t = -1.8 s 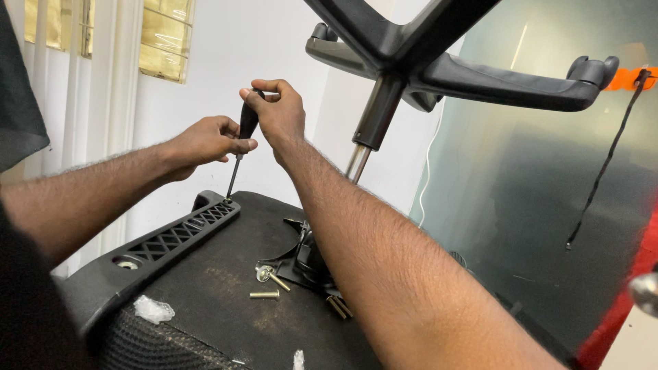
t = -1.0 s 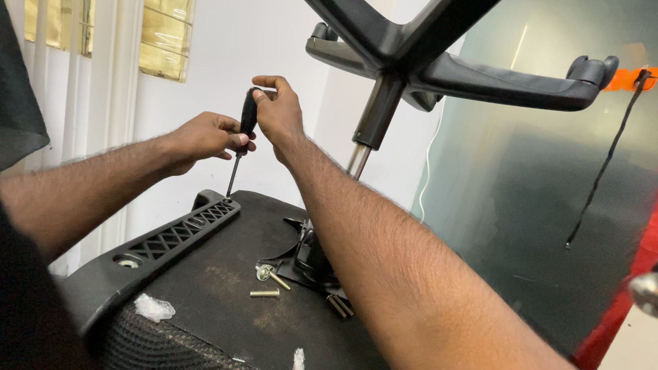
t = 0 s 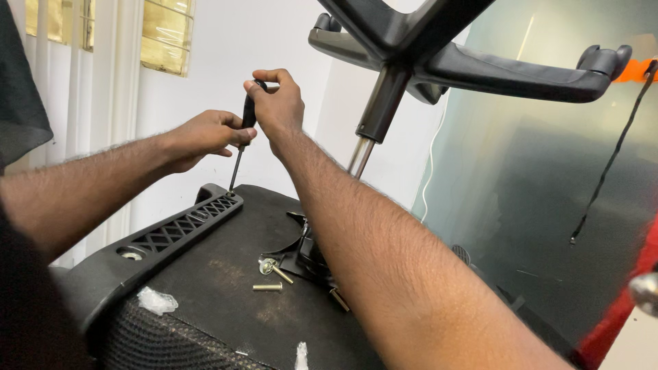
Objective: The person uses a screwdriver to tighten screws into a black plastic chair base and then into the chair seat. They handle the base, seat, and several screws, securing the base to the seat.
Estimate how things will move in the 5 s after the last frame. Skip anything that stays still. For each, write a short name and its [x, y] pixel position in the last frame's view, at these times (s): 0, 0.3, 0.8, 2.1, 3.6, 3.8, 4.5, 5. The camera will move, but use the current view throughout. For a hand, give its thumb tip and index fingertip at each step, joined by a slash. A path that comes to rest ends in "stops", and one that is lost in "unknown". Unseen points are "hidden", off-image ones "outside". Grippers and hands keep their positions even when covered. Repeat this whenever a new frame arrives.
right hand: [252, 86]/[258, 79] [263, 90]/[257, 78] [263, 92]/[258, 81] [257, 81]/[255, 73] [253, 80]/[256, 75] [251, 84]/[258, 80] [262, 89]/[262, 78] [261, 98]/[268, 78]

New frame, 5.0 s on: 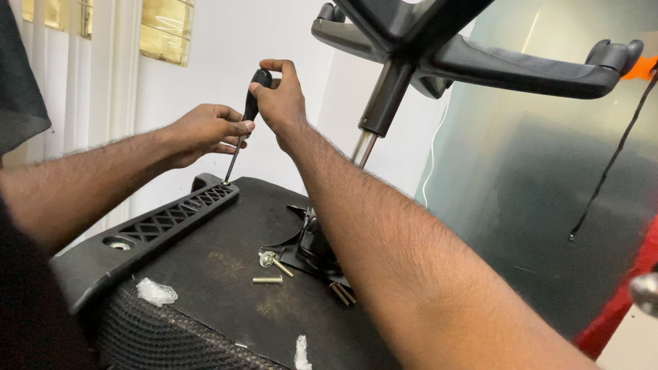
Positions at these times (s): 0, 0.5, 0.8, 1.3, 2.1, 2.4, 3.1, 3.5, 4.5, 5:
black-handled screwdriver: [247, 123] [254, 124] [268, 122] [276, 132] [275, 221] [277, 238] [266, 256] stops
black plastic lattice armrest: [152, 225] [152, 225] [152, 225] [152, 225] [152, 225] [129, 230] [82, 176] [85, 141] [258, 147] [399, 209]
brass-colored screw: [225, 183] [226, 179] [220, 185] [241, 168] [271, 256] stops
left hand: [250, 125]/[247, 130] [234, 173]/[229, 174] [224, 181]/[217, 181] [252, 152]/[237, 168] [247, 198]/[241, 200] [222, 206]/[204, 180] [163, 160]/[138, 151] [196, 114]/[184, 84] [222, 191]/[290, 109] [321, 239]/[342, 162]
right hand: [260, 88]/[267, 68] [273, 89]/[283, 73] [287, 85]/[299, 68] [285, 80]/[296, 70] [248, 165]/[255, 167] [242, 201]/[253, 195] [169, 161]/[192, 165] [105, 117]/[148, 120] [317, 35]/[307, 50] [544, 151]/[527, 152]

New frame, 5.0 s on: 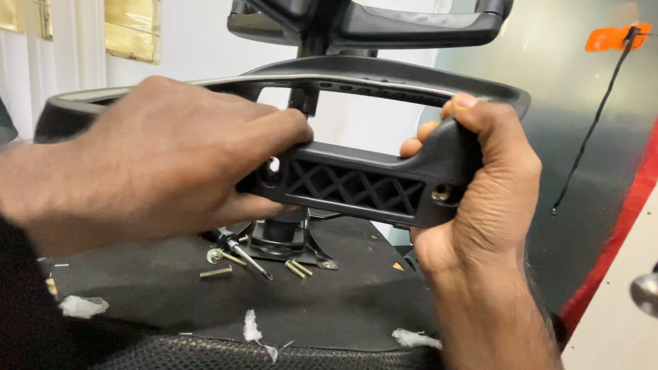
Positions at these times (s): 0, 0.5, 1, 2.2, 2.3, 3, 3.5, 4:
black-handled screwdriver: [230, 244] [230, 244] [230, 244] [230, 244] [230, 244] [230, 244] [230, 244] [228, 278]
black plastic lattice armrest: [308, 170] [561, 197] [505, 205] [466, 256] [473, 264] stops
left hand: [274, 219]/[287, 140] [402, 200]/[442, 142] [416, 236]/[422, 192] [368, 252]/[358, 219] [367, 252]/[359, 219] [322, 184]/[314, 182] [236, 204]/[219, 239] [251, 188]/[229, 236]
right hand: [470, 99]/[460, 104] [599, 162]/[584, 164] [482, 177]/[474, 181] [497, 254]/[524, 292] [484, 228]/[514, 247] [317, 165]/[331, 185] [257, 268]/[267, 256] [227, 298]/[237, 243]

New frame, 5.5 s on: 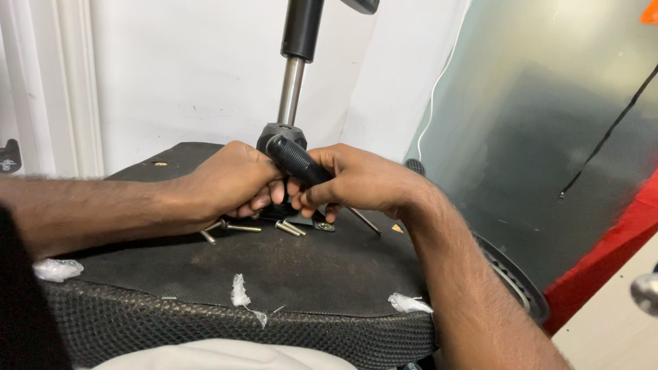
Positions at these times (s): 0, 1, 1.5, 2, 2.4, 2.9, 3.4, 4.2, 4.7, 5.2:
black-handled screwdriver: [319, 182] [306, 191] [334, 151] [316, 143] [333, 130] [335, 128] [334, 134] [343, 135] stops
brass-colored screw: [208, 236] [257, 230] [247, 226] stops
left hand: [283, 170]/[274, 198] [255, 231]/[240, 221] [268, 140]/[264, 138] [286, 129]/[280, 151] [287, 133]/[284, 146] [294, 153]/[282, 152] [293, 152]/[279, 153] [335, 115]/[332, 82] [343, 122]/[347, 115] [346, 118]/[335, 113]
right hand: [307, 204]/[297, 197] [294, 215]/[282, 208] [308, 149]/[310, 142] [289, 140]/[293, 132] [312, 100]/[314, 120] [333, 77]/[321, 115] [325, 83]/[319, 116] [343, 88]/[337, 118] [350, 64]/[369, 57] [341, 67]/[346, 53]

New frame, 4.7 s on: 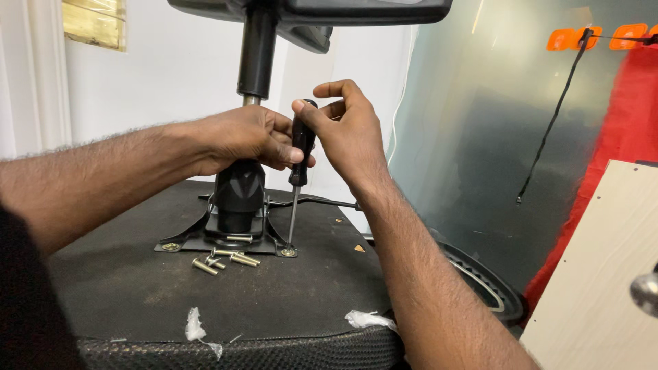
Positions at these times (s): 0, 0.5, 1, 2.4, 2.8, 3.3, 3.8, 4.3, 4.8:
black-handled screwdriver: [300, 168] [300, 166] [292, 166] stops
left hand: [302, 158]/[306, 151] [305, 154]/[295, 150] [299, 136]/[301, 136] [297, 130]/[297, 131] [301, 135]/[281, 130] [299, 132]/[298, 134] [304, 128]/[299, 139] [293, 132]/[290, 133] [301, 126]/[303, 135]
right hand: [302, 105]/[320, 98] [294, 109]/[298, 96] [301, 110]/[294, 97] [284, 103]/[289, 97] [289, 104]/[284, 95] [305, 108]/[288, 97] [290, 106]/[287, 97] [288, 101]/[285, 97] [288, 101]/[290, 98]

